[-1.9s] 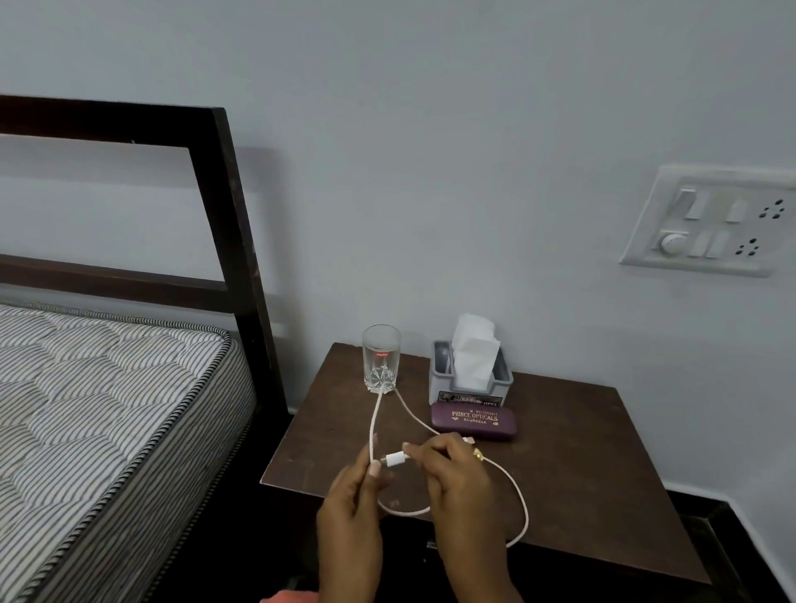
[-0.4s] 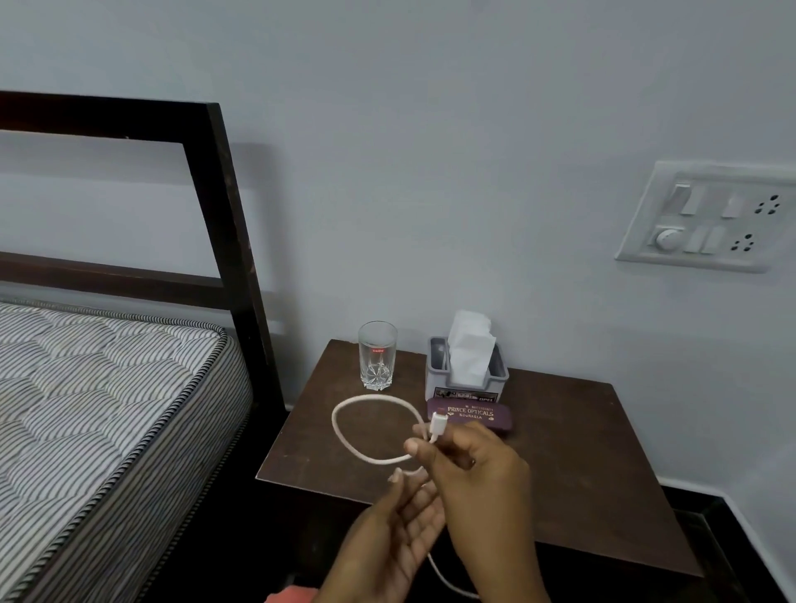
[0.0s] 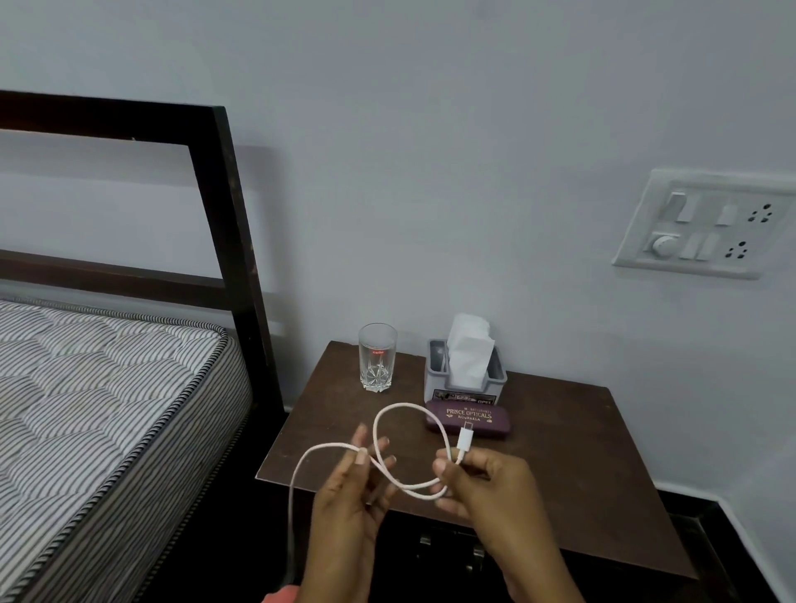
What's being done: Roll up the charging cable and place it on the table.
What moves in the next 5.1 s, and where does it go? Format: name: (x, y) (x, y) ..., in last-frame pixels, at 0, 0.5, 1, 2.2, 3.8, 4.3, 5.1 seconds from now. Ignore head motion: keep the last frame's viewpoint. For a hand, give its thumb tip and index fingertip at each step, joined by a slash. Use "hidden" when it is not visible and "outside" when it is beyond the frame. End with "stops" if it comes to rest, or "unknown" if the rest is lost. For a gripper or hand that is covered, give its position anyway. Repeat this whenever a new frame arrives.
white charging cable: (410, 455) (396, 493) (404, 499) (417, 468) (400, 480) (418, 477) (411, 471)
left hand: (366, 450)/(374, 423) (369, 457)/(371, 420) (391, 473)/(410, 434) (393, 472)/(406, 442) (368, 451)/(376, 416) (409, 471)/(408, 417) (394, 455)/(386, 411)
right hand: (435, 464)/(431, 461) (432, 482)/(436, 505) (422, 482)/(420, 479) (449, 444)/(445, 427) (425, 472)/(423, 478) (439, 457)/(428, 435) (430, 463)/(426, 446)

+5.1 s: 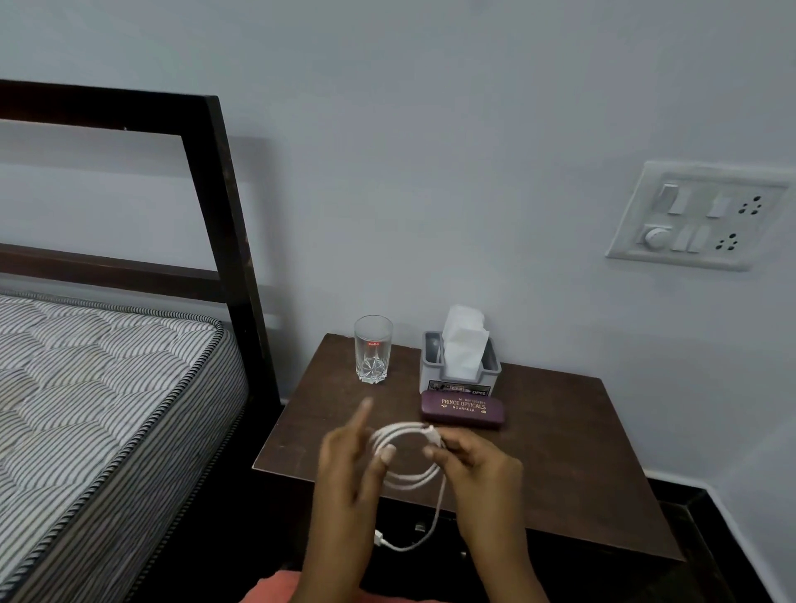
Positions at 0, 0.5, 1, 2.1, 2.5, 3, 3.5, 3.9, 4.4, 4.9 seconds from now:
white charging cable: (407, 458) (422, 430) (401, 464) (393, 489) (402, 506) (417, 504) (414, 497) (399, 501) (380, 484) (401, 458)
left hand: (390, 442)/(381, 399) (363, 444)/(385, 438) (368, 435)/(379, 416) (399, 456)/(371, 434) (380, 453)/(402, 486) (387, 463)/(406, 453) (397, 477)/(377, 463) (384, 475)/(375, 486) (365, 467)/(360, 470) (371, 463)/(380, 453)
right hand: (425, 450)/(421, 433) (438, 442)/(444, 434) (418, 461)/(424, 449) (406, 474)/(403, 475) (410, 477)/(399, 481) (426, 473)/(420, 474) (420, 469)/(415, 465) (404, 475)/(411, 458) (402, 474)/(401, 473) (425, 457)/(430, 441)

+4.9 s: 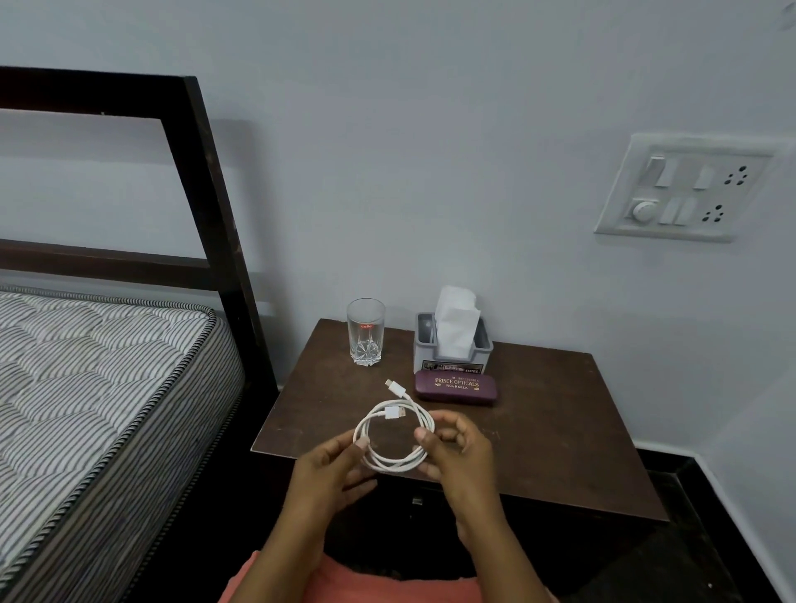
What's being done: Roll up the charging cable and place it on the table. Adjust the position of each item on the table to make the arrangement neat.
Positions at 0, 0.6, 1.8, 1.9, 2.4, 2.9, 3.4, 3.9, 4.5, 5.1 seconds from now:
white charging cable: (394, 434) (385, 407) (359, 410) stops
purple glasses case: (455, 387) (455, 387) (455, 387) (455, 387) (456, 393) (454, 422) (459, 429) (459, 429) (459, 429) (447, 433)
grey tissue holder with tissues: (453, 342) (453, 342) (453, 342) (453, 342) (453, 342) (453, 342) (453, 342) (453, 343) (485, 355) (485, 355)
left hand: (364, 440)/(374, 430) (369, 414)/(370, 397) (424, 404)/(411, 372) (432, 405)/(409, 375) (432, 405)/(412, 381) (427, 438)/(424, 417) (412, 362)/(402, 354) (414, 332)/(422, 342) (453, 351)/(444, 351) (420, 452)/(427, 407)
right hand: (417, 432)/(422, 417) (409, 417)/(412, 398) (495, 406)/(519, 398) (490, 408)/(514, 391) (491, 417)/(494, 397) (491, 446)/(493, 426) (523, 403)/(518, 395) (506, 363)/(488, 360) (520, 391)/(526, 379) (465, 459)/(476, 417)

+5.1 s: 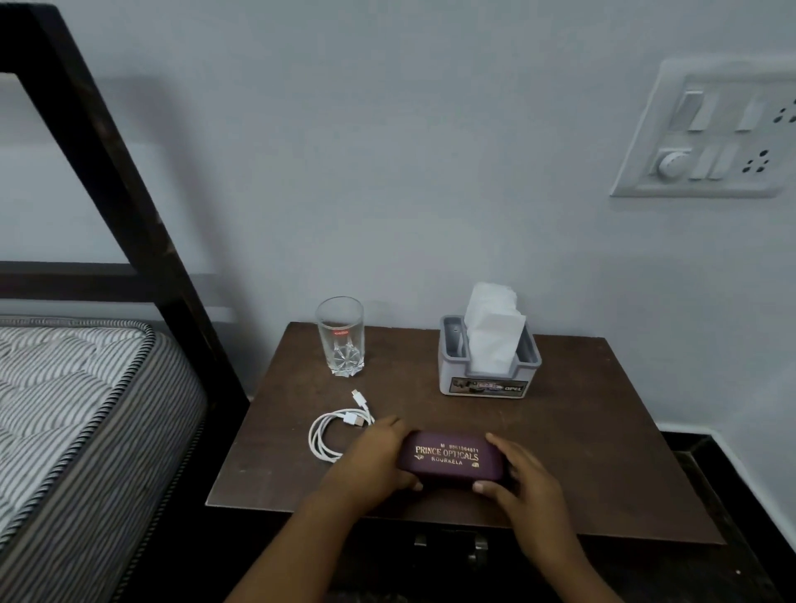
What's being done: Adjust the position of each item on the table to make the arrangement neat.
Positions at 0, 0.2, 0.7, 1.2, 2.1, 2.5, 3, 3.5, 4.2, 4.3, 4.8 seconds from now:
white charging cable: (338, 431) (338, 431) (338, 431) (338, 431) (338, 431) (338, 431) (338, 431) (338, 431) (338, 431) (338, 431) (356, 401)
purple glasses case: (449, 456) (377, 463) (264, 453) (276, 432) stops
clear drinking glass: (342, 337) (342, 337) (342, 337) (342, 337) (354, 336) (481, 403) (520, 411) (519, 418) stops
left hand: (419, 486)/(422, 427) (342, 493)/(354, 428) (266, 494)/(237, 456) (296, 449)/(238, 417) (372, 361)/(348, 323) (500, 442)/(477, 385) (539, 453)/(515, 390) (531, 473)/(488, 399) (375, 504)/(379, 457) (353, 510)/(343, 466) (369, 442)/(343, 409)
right hand: (473, 490)/(483, 435) (402, 496)/(411, 439) (313, 425)/(285, 392) (328, 402)/(299, 373) (359, 369)/(366, 336) (484, 446)/(484, 402) (524, 455)/(526, 411) (512, 463)/(532, 417) (439, 523)/(430, 505) (391, 525)/(382, 494) (370, 459)/(365, 424)

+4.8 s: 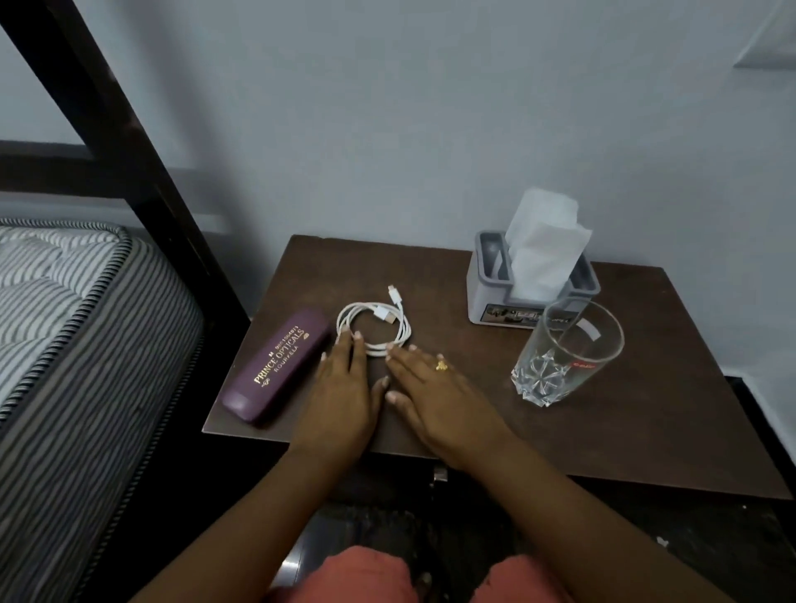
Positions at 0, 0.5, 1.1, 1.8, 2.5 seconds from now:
white charging cable: (373, 326) (379, 284) stops
purple glasses case: (279, 364) (279, 364) (279, 364) (340, 348) (371, 357)
left hand: (389, 372)/(357, 334) (395, 321)/(362, 288) (302, 388)/(255, 336) (292, 333)/(277, 327) (317, 325)/(333, 339)
right hand: (390, 391)/(383, 352) (404, 334)/(391, 314) (362, 323)/(369, 297) (404, 346)/(387, 334) (424, 370)/(417, 356)

